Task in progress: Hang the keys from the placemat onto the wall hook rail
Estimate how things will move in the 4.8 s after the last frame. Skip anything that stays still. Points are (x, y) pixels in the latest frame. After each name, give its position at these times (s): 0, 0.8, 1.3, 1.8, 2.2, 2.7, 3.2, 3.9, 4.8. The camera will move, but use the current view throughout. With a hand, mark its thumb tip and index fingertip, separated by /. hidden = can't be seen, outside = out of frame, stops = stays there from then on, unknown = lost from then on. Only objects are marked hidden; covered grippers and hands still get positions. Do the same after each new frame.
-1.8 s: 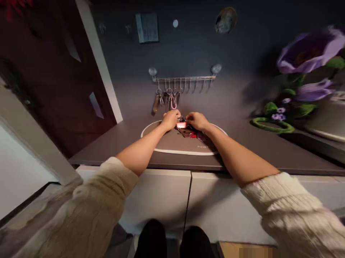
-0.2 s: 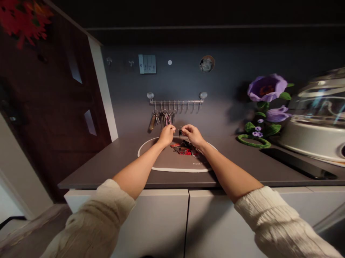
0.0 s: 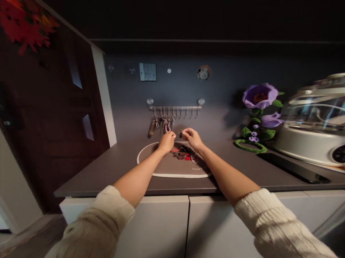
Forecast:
small black-headed key: (181, 135) (180, 119) (179, 120) stops
left hand: (174, 136)/(176, 137) (176, 139)/(176, 141) (175, 138)/(175, 141) (174, 138)/(175, 140) (175, 138)/(175, 140) (177, 141)/(179, 142) (179, 144)/(180, 145) (184, 155)/(183, 155) (181, 147)/(180, 149)
right hand: (182, 132)/(183, 133) (181, 115)/(181, 115) unknown

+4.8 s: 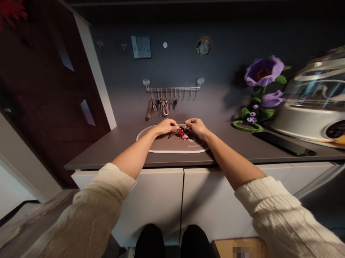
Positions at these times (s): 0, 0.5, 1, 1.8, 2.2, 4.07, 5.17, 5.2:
keys with red fob: (183, 134) (180, 131) (179, 127) (182, 122) (183, 109) hidden (180, 105) (180, 105)
left hand: (179, 128)/(178, 130) (178, 121)/(178, 122) (179, 116)/(178, 117) (177, 112)/(177, 114) (174, 113)/(174, 116) (172, 115)/(172, 116) (179, 130)/(180, 131) (179, 130)/(180, 131)
right hand: (184, 122)/(185, 124) (183, 121)/(183, 122) (180, 121)/(179, 120) (182, 114)/(181, 116) (184, 104)/(183, 104) unknown

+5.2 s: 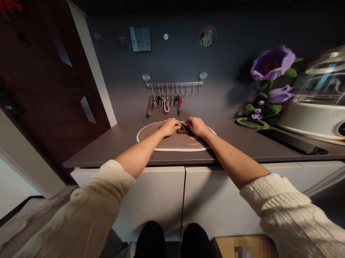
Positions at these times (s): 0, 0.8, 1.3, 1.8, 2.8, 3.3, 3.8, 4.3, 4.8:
keys with dark brown leather fob: (183, 130) (182, 126) (180, 124) (179, 123) (181, 123) (187, 115) (192, 103) (187, 101) (187, 103)
left hand: (180, 127)/(181, 128) (178, 120)/(180, 122) (177, 116)/(179, 117) (178, 112)/(178, 113) (184, 112)/(183, 112) (181, 111)/(180, 114) (177, 114)/(178, 117) stops
right hand: (187, 123)/(185, 124) (187, 122)/(184, 122) (184, 119)/(184, 120) (183, 115)/(182, 114) (185, 112)/(186, 115) (191, 107)/(193, 110) (194, 91)/(195, 93) (191, 90)/(191, 92) (190, 95)/(190, 96)

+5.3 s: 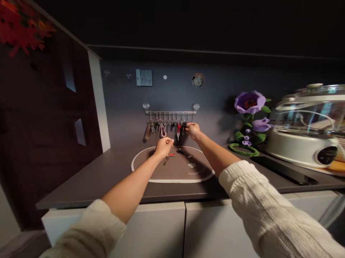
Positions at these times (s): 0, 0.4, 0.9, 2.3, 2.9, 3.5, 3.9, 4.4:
black and silver key bunch: (185, 153) (185, 153) (182, 153) (181, 144) (179, 142) (176, 144) (179, 147) (179, 148)
left hand: (173, 140)/(174, 144) (174, 142)/(174, 145) (175, 147)/(176, 148) (177, 146)/(178, 146) (173, 138)/(173, 139) (172, 135)/(172, 136) (177, 137)/(177, 138) (179, 138)/(178, 140)
right hand: (187, 126)/(187, 125) (185, 139)/(185, 138) (183, 155)/(184, 153) (184, 134)/(186, 138) (187, 136)/(187, 139) (178, 145)/(179, 146) (181, 139)/(179, 139) (180, 141)/(180, 142)

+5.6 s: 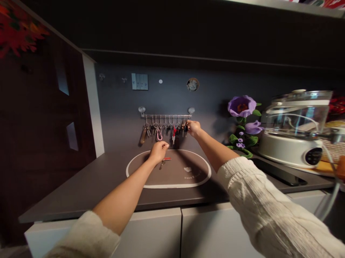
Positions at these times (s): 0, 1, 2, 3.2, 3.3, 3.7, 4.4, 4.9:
key with small red tag: (165, 161) (165, 161) (164, 159) (164, 156) (163, 155) (164, 152) (169, 150) (174, 147)
left hand: (168, 145)/(170, 148) (166, 144)/(167, 147) (160, 160)/(165, 158) (165, 149)/(166, 148) (165, 147)/(166, 146) (166, 144)/(166, 143) (170, 144)/(168, 143) (169, 142)/(168, 143)
right hand: (187, 121)/(187, 121) (186, 128)/(187, 128) (169, 155)/(168, 154) (167, 154)/(166, 155) (167, 153)/(166, 153) (167, 147)/(167, 146) (169, 144)/(171, 146) (175, 140)/(176, 143)

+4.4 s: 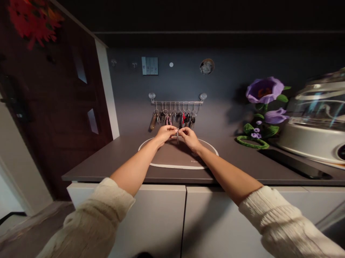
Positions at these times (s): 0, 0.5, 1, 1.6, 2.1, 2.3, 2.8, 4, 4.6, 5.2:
keys with red fob: (183, 118) (183, 118) (183, 118) (183, 118) (183, 118) (183, 118) (183, 118) (183, 118) (180, 119) (184, 109)
key with small red tag: (178, 135) (182, 133) (202, 117) (202, 115) (200, 117) (200, 117) (200, 117) (200, 116) (196, 114) (199, 110)
keys with tan fob: (154, 120) (154, 120) (154, 120) (154, 120) (154, 120) (154, 120) (154, 120) (155, 118) (164, 115) (163, 109)
keys with pink loop: (167, 119) (167, 119) (167, 119) (167, 119) (167, 119) (167, 119) (167, 119) (167, 119) (174, 118) (179, 110)
left hand: (179, 130)/(177, 130) (179, 128)/(177, 130) (177, 135)/(177, 138) (177, 136)/(177, 139) (176, 135)/(176, 133) (175, 136)/(170, 121) (163, 157)/(151, 129) (163, 120)/(152, 114) (175, 113)/(167, 115) (167, 106)/(165, 108)
right hand: (179, 131)/(180, 132) (184, 127)/(185, 130) (203, 112)/(202, 116) (203, 111)/(203, 112) (208, 120)/(207, 120) (202, 123)/(203, 121) (185, 152)/(188, 132) (193, 118)/(205, 113) (183, 113)/(194, 112) (191, 107)/(201, 109)

